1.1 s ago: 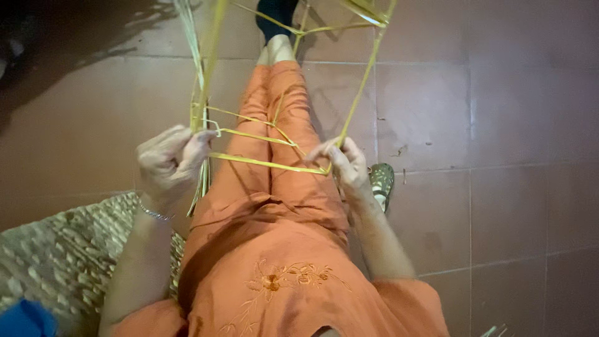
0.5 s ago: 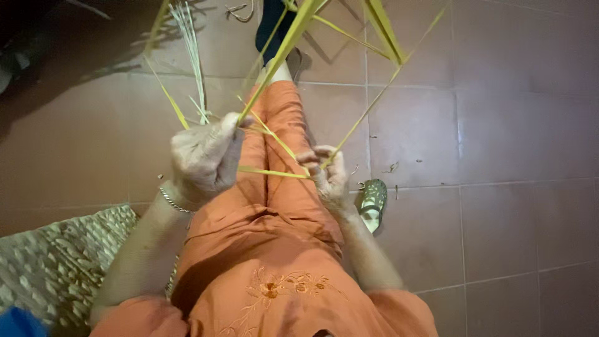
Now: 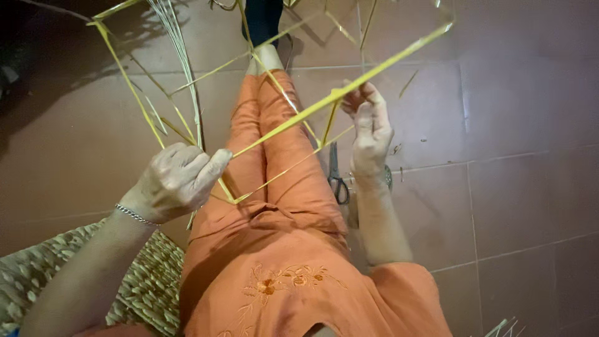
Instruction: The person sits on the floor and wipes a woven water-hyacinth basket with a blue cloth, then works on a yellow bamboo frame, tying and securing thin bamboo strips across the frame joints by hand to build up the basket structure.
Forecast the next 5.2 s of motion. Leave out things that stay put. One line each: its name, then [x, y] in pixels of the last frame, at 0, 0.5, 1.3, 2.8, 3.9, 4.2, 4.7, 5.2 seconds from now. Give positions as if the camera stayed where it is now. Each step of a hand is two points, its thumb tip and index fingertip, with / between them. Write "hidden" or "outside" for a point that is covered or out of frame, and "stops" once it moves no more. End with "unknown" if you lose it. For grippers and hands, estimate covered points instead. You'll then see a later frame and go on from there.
yellow bamboo basket frame: [271, 80] [287, 90] [279, 89] [255, 80] [257, 89] [257, 90] [257, 86] [255, 83]
left hand: [213, 162]/[226, 148] [223, 157]/[213, 131] [263, 129]/[260, 135] [269, 141]/[265, 122] [250, 114]/[253, 110] [239, 136]/[233, 138] [248, 133]/[241, 134] [245, 134]/[243, 129]
right hand: [366, 107]/[360, 87] [336, 126]/[333, 123] [291, 125]/[294, 121] [310, 128]/[310, 116] [277, 129]/[283, 126] [274, 127]/[285, 121] [266, 124]/[264, 118] [265, 120]/[264, 119]

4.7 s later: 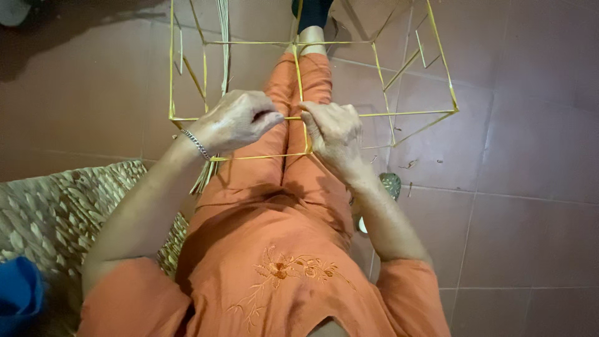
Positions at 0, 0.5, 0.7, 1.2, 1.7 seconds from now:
left hand: [280, 118]/[271, 117] [278, 119]/[278, 114] [284, 120]/[284, 112] [230, 113]/[233, 112] [239, 115]/[237, 111]
right hand: [301, 115]/[301, 108] [301, 110]/[300, 109] [303, 115]/[303, 120] [302, 110]/[302, 111] [259, 116]/[256, 106]

